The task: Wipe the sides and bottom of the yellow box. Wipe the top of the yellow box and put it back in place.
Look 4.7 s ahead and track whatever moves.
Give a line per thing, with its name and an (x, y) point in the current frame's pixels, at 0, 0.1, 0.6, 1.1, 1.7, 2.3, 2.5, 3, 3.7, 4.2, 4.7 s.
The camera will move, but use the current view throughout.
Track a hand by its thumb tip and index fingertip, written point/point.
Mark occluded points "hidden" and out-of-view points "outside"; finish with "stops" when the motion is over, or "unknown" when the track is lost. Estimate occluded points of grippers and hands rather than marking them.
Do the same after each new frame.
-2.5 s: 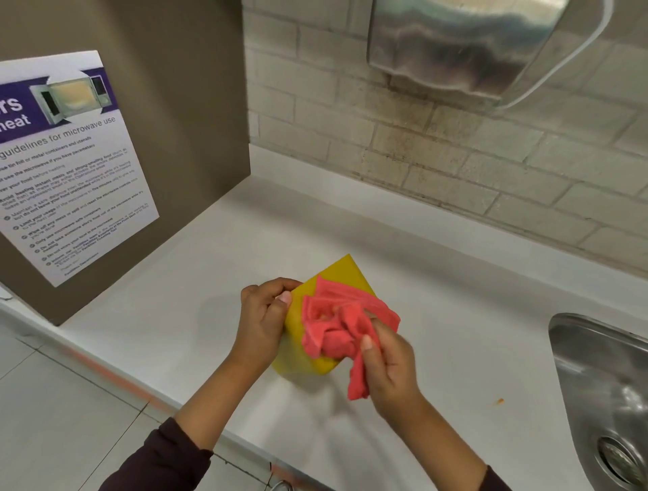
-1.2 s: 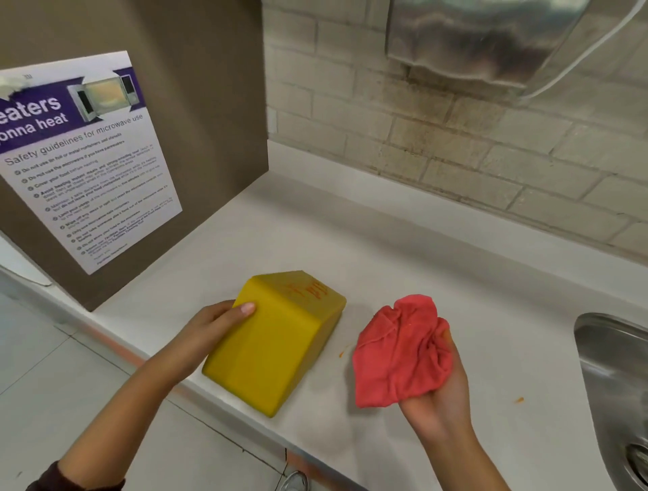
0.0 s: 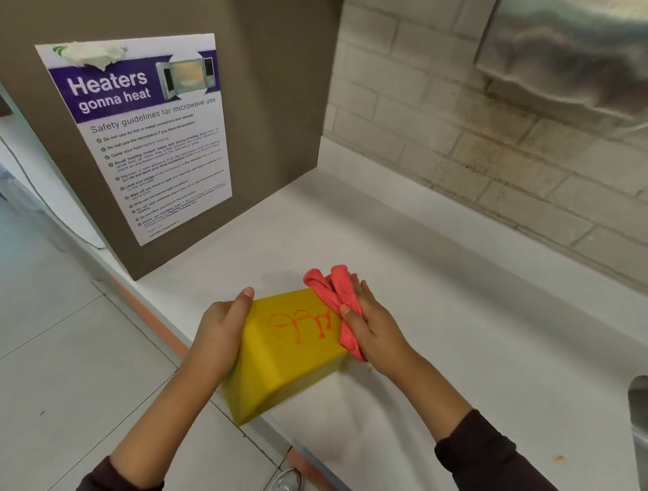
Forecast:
yellow tissue box: (283, 349) (284, 348) (285, 343) (289, 338) (282, 344) (288, 343) (293, 339) (293, 341) (301, 336) (301, 328) (335, 331)
red cleaning cloth: (339, 302) (350, 310) (337, 294) (349, 293) (341, 306) (349, 305) (343, 295) (352, 309) (310, 319) (373, 367) (394, 392)
left hand: (249, 283)/(245, 322) (248, 279)/(246, 313) (260, 278)/(257, 310) (273, 272)/(260, 307) (271, 278)/(258, 311) (276, 270)/(265, 307) (288, 265)/(272, 304) (285, 267)/(269, 306) (288, 247)/(283, 280) (291, 251)/(273, 295) (364, 382)/(339, 338)
right hand: (338, 301)/(334, 268) (351, 312)/(343, 279) (336, 285)/(330, 259) (359, 280)/(348, 276) (354, 295)/(337, 316) (360, 291)/(343, 315) (359, 268)/(340, 270) (367, 293)/(353, 323) (320, 314)/(320, 342) (391, 325)/(375, 351) (440, 375)/(405, 354)

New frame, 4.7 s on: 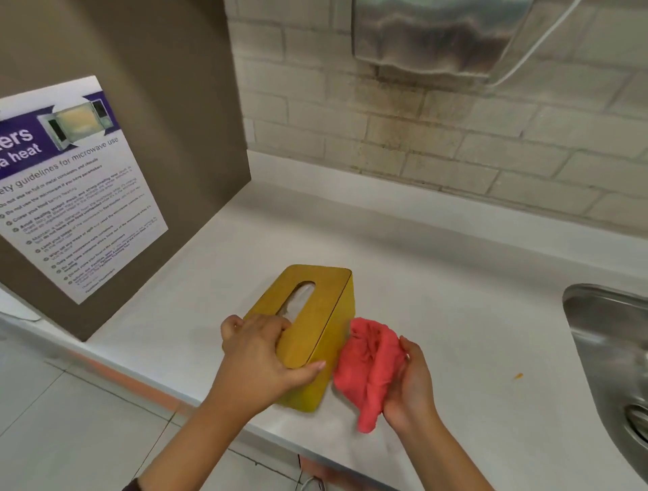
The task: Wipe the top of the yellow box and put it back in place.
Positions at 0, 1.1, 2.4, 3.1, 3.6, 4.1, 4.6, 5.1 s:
yellow tissue box: (301, 329) (284, 321) (284, 321) (284, 321) (297, 330) (293, 326) (422, 291) (567, 339)
red cleaning cloth: (369, 366) (433, 400) (619, 463) (615, 469) stops
left hand: (325, 364)/(296, 332) (386, 347)/(388, 357) (578, 450)/(587, 463) (339, 344)/(348, 353) (259, 336)/(253, 303) (253, 364)/(247, 299) (401, 326)/(392, 261) (616, 383)/(566, 320)
right hand: (397, 337)/(362, 328) (457, 384)/(454, 376) outside/(621, 465) (415, 366)/(409, 342) (327, 295)/(342, 274) (325, 281)/(343, 265) (470, 254)/(491, 238) (619, 300)/(625, 282)

